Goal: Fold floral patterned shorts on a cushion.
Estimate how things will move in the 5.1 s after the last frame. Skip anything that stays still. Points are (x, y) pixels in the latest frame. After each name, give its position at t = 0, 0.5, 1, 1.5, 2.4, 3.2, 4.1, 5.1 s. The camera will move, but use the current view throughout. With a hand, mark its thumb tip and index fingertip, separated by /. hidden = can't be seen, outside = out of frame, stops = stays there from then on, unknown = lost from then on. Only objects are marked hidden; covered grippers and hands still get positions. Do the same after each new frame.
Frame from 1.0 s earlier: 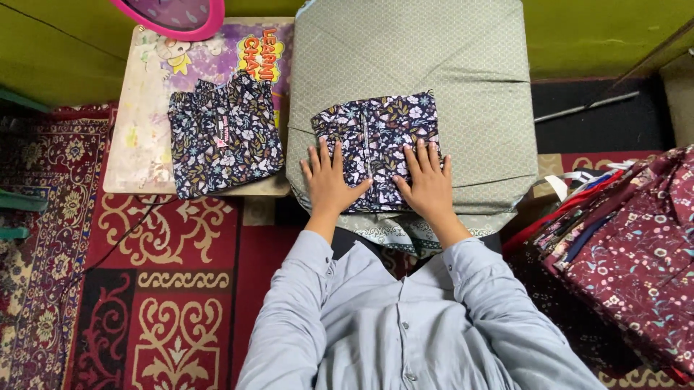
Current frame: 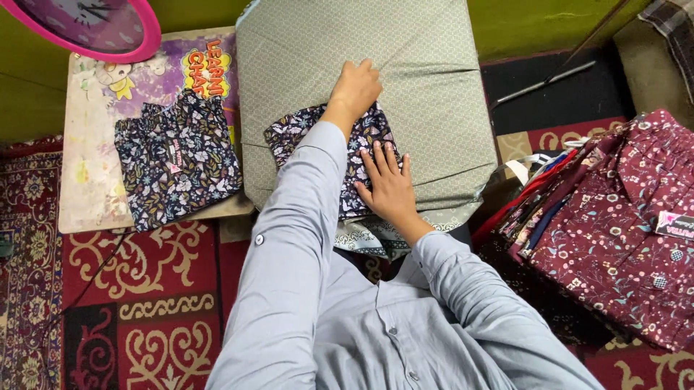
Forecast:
dark floral patterned shorts: (352, 160) (338, 161) (331, 86) (349, 152) (355, 153) (355, 153) (356, 158) (102, 134)
left hand: (368, 86)/(368, 86) (329, 84)/(331, 81) (241, 76)/(244, 72) (309, 199)/(302, 191) (348, 147)/(334, 116) (352, 191)/(337, 158) (330, 188)/(298, 162) (49, 157)/(6, 128)
right hand: (354, 183)/(364, 149) (374, 170)/(387, 151) (416, 100)/(403, 85) (416, 178)/(401, 158) (349, 144)/(357, 115) (344, 196)/(356, 158) (397, 181)/(397, 157) (185, 106)/(147, 89)

